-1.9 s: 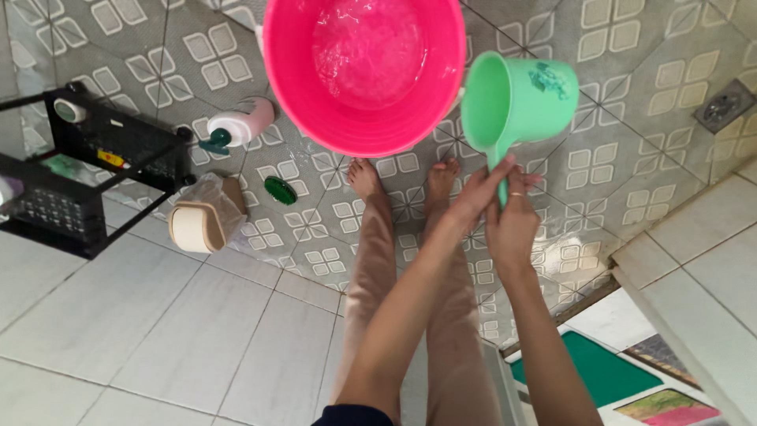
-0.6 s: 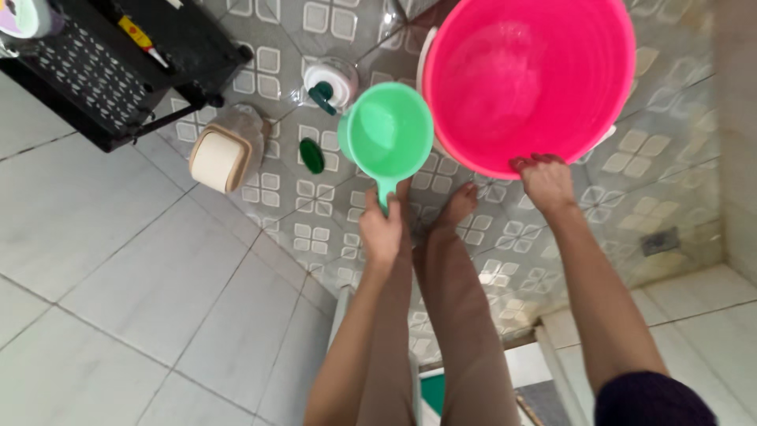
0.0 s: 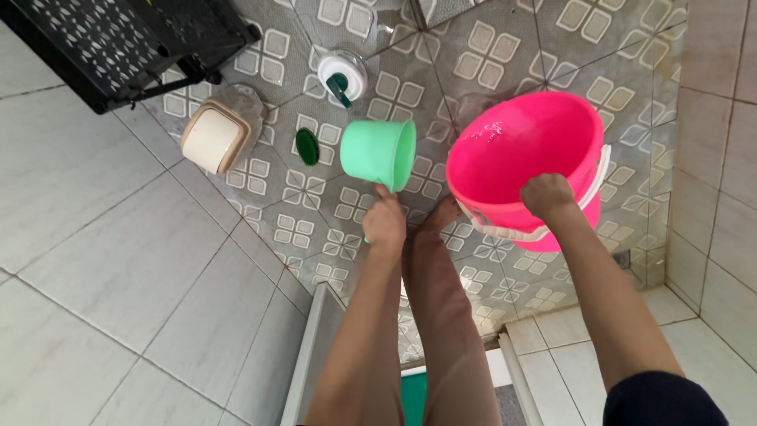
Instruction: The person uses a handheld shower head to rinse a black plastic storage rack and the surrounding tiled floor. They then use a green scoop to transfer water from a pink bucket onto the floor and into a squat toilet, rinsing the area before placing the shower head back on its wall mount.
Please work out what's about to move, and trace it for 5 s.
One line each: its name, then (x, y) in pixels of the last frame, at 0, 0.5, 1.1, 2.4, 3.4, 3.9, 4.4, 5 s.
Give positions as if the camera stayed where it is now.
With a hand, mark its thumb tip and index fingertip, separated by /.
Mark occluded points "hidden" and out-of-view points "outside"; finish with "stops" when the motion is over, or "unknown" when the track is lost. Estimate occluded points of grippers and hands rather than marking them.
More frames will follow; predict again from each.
pink plastic bucket: (528, 166) (514, 176) (521, 174) (610, 168) (611, 125) stops
green plastic scoop: (378, 154) (395, 142) (411, 140) (570, 117) (649, 74) (725, 104) outside outside
left hand: (395, 196)/(375, 189) (400, 188)/(394, 183) (416, 181)/(411, 186) (556, 178)/(530, 177) (609, 146)/(581, 142) (673, 148)/(642, 138) (724, 140)/(696, 128) (746, 112)/(706, 111)
right hand: (533, 197)/(536, 201) (516, 205)/(517, 208) (512, 197)/(512, 199) (570, 230)/(565, 229) (710, 155)/(740, 150) outside unknown

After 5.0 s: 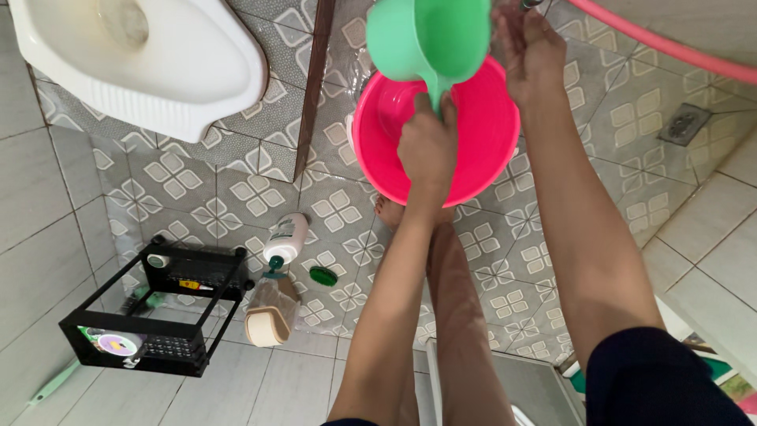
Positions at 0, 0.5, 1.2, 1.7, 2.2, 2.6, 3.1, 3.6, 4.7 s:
green plastic scoop: (429, 38) (522, 48) (474, 34) (422, 30) (427, 35) (511, 56) (528, 67) (542, 64) (434, 94)
left hand: (449, 94)/(433, 110) (483, 100)/(478, 130) (461, 68)/(425, 76) (418, 37)/(377, 15) (419, 35)/(391, 19) (476, 78)/(462, 74) (500, 24)/(495, 13) (501, 28)/(480, 24) (432, 152)/(411, 144)
right hand: (531, 14)/(517, 12) (554, 78)/(564, 67) (509, 49)/(516, 34) (493, 15)/(495, 20) (505, 31)/(510, 30) (562, 109)/(566, 121) (581, 102)/(579, 104) (578, 68)/(573, 80) (530, 54)/(522, 56)

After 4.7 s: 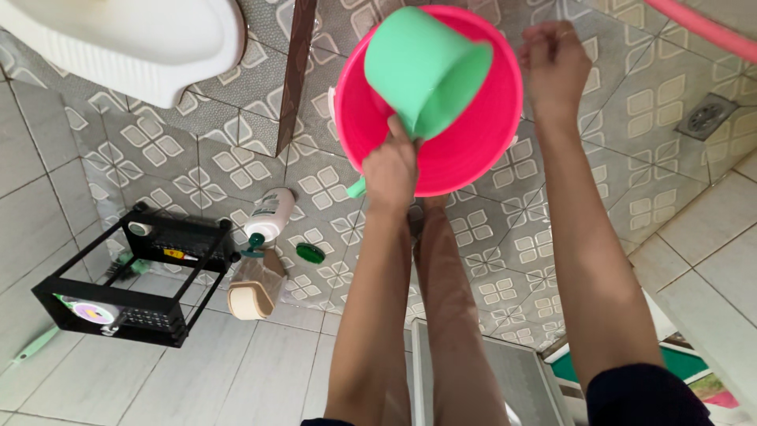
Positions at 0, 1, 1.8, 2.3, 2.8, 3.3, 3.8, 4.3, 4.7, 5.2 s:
pink plastic bucket: (429, 104) (429, 102) (380, 95) stops
green plastic scoop: (425, 73) (304, 164) (333, 192) (358, 152) (332, 157) (311, 158) (311, 165) (314, 163) (314, 157) (313, 153)
left hand: (419, 140)/(396, 130) (337, 215)/(316, 211) (373, 237)/(351, 241) (394, 208)/(376, 215) (373, 207)/(358, 214) (357, 204)/(335, 209) (357, 209)/(342, 216) (363, 207)/(347, 212) (363, 200)/(350, 210) (361, 196)/(347, 205)
right hand: (539, 33)/(530, 35) (457, 181)/(439, 162) unknown

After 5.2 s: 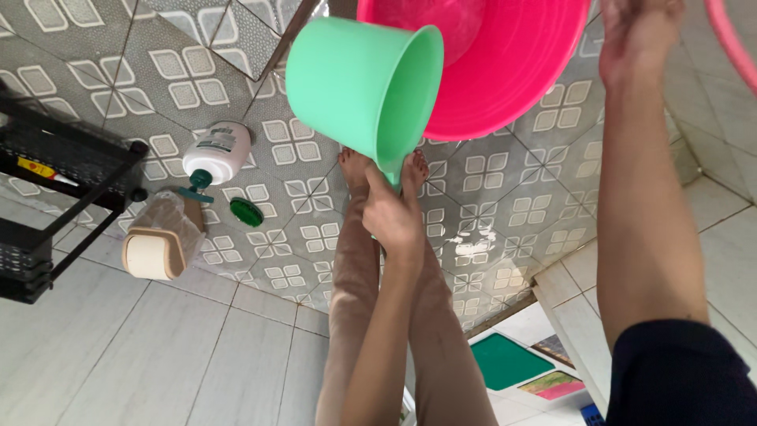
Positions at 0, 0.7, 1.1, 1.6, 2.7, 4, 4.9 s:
green plastic scoop: (365, 89) (383, 79) (382, 86) (366, 77) (339, 86) (337, 76) (337, 71)
left hand: (410, 160)/(383, 165) (423, 155)/(384, 151) (424, 155)/(395, 157) (415, 147)/(389, 155) (396, 152)/(374, 157) (396, 146)/(370, 150) (396, 144)/(370, 148)
right hand: outside (580, 41)/(594, 31) (601, 10)/outside (563, 32)/(565, 31) unknown

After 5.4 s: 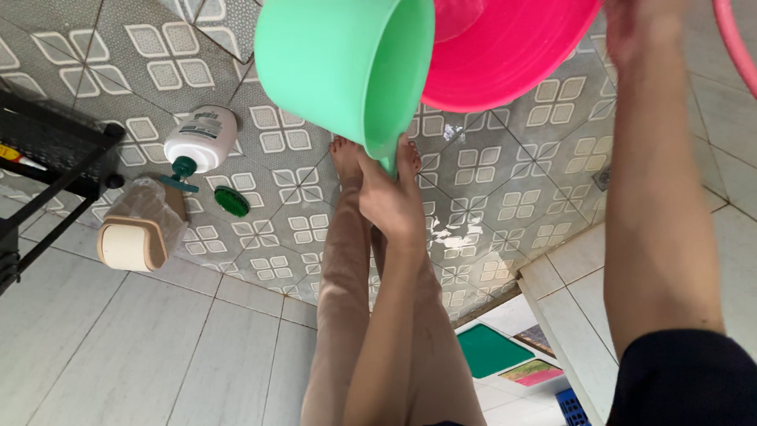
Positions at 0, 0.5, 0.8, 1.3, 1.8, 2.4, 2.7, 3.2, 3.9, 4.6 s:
pink plastic bucket: (499, 45) (499, 45) (499, 45) (543, 20) (476, 151) (512, 209) (518, 180) outside (501, 40) (501, 40)
green plastic scoop: (347, 64) (355, 67) (355, 61) (377, 50) (373, 138) (382, 159) (424, 141) (505, 61) (553, 79) (553, 79)
left hand: (403, 138)/(373, 141) (411, 138)/(369, 134) (413, 132)/(376, 132) (442, 137)/(409, 144) (413, 186)/(402, 186) (414, 198)/(391, 194) (440, 181)/(426, 177) (479, 125)/(472, 108) (475, 138)/(471, 126) outside

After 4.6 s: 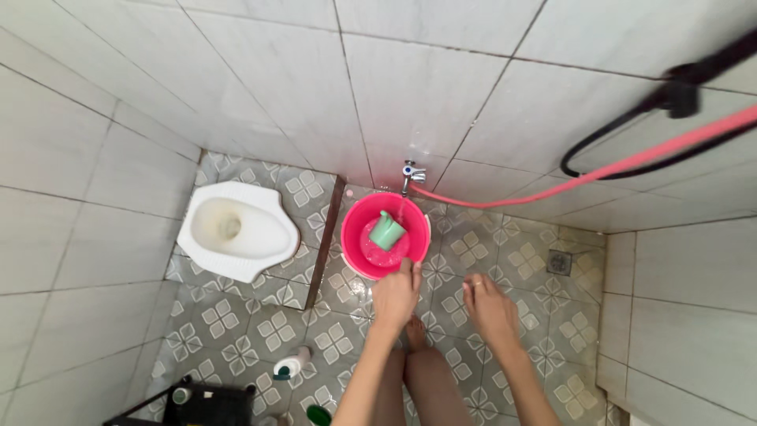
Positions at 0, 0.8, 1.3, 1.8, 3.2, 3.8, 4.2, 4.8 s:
left hand: (417, 267)/(410, 272) (455, 313)/(446, 277) (435, 312)/(428, 271) (358, 339)/(338, 294) (294, 381)/(280, 358) (449, 380)/(446, 355) (479, 383)/(480, 345) (425, 323)/(424, 311)
right hand: (466, 288)/(472, 283) (561, 327)/(574, 298) (543, 329)/(550, 293) (494, 331)/(507, 310) (439, 376)/(461, 394) outside outside (558, 362)/(566, 350)

